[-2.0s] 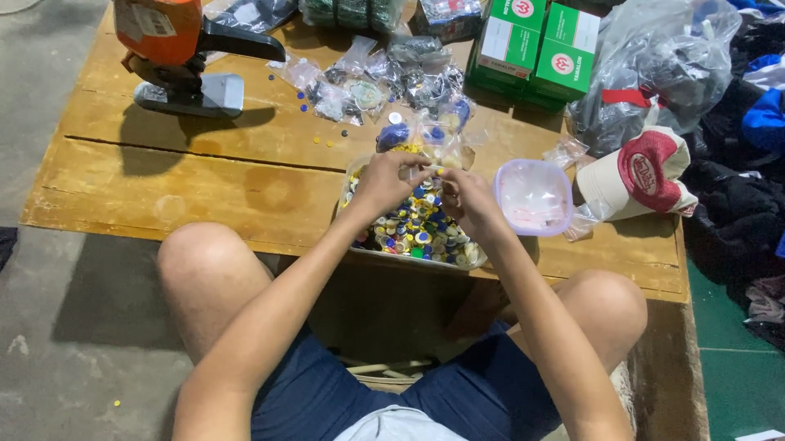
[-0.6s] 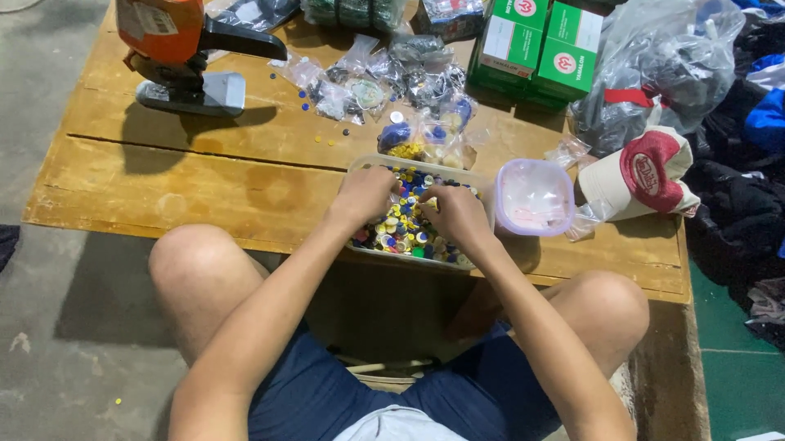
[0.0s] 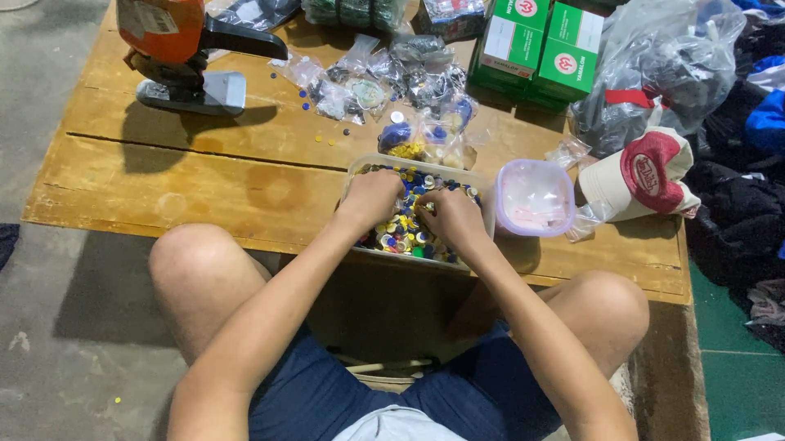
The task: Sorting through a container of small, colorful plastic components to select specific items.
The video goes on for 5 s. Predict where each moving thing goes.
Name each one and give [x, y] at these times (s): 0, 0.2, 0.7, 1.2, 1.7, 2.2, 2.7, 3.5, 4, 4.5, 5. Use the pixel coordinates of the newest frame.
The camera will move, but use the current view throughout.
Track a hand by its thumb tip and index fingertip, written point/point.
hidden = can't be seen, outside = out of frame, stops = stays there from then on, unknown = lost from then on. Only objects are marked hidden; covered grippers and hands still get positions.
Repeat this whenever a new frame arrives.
small clear plastic bag of yellow buttons: hidden hidden [404, 187] [412, 183] [409, 185] [410, 179] [415, 181] [416, 209] hidden hidden hidden
left hand: [393, 207]/[394, 200] [390, 202]/[395, 199] [408, 192]/[409, 188] [421, 188]/[426, 182] [419, 187]/[416, 186] [420, 179]/[419, 175] [422, 178]/[417, 178] [423, 214]/[418, 202] [414, 192]/[413, 189] [413, 192]/[414, 185] [403, 195]/[413, 191]
right hand: [423, 213]/[418, 205] [422, 207]/[418, 201] [422, 183]/[425, 193] [430, 178]/[422, 191] [419, 183]/[412, 191] [432, 169]/[423, 182] [455, 172]/[449, 177] [459, 217]/[444, 216] [460, 226]/[456, 226] stops

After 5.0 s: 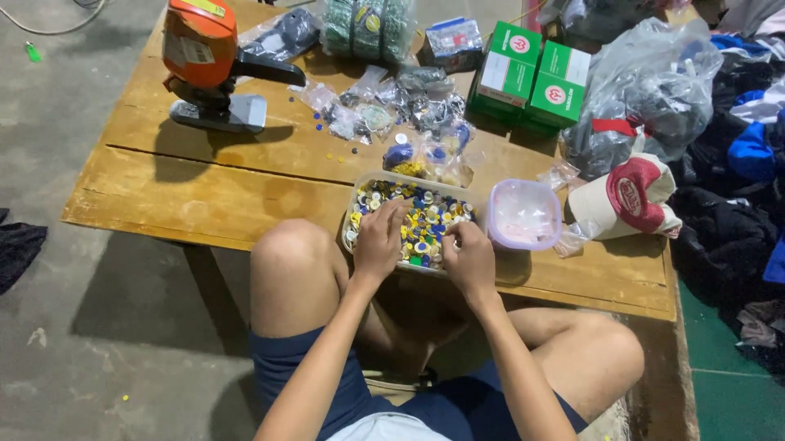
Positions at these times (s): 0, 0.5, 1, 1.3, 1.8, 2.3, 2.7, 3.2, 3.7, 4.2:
handful of yellow buttons: hidden [444, 236] [448, 228] [451, 232] [453, 228] [452, 214] [448, 210] [444, 214] [436, 213] hidden
left hand: [403, 206]/[412, 204] [418, 215]/[436, 214] [416, 218]/[434, 211] [418, 220]/[432, 210] [426, 221]/[428, 206] [431, 224]/[427, 206] [434, 229]/[425, 204] [432, 230]/[425, 203] [425, 234]/[426, 205] [431, 227]/[422, 203]
right hand: [449, 237]/[447, 237] [451, 246]/[436, 221] [450, 239]/[439, 215] [454, 243]/[442, 217] [457, 243]/[443, 214] [456, 229]/[442, 203] [448, 218]/[430, 202] [443, 217]/[432, 203] [439, 221]/[431, 200] [432, 210]/[432, 191]

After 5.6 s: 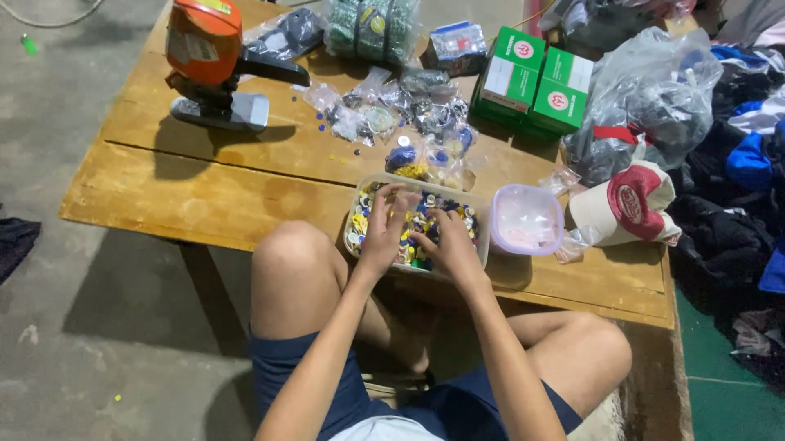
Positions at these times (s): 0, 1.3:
right hand: [412, 235]/[427, 212] [454, 229]/[448, 210]

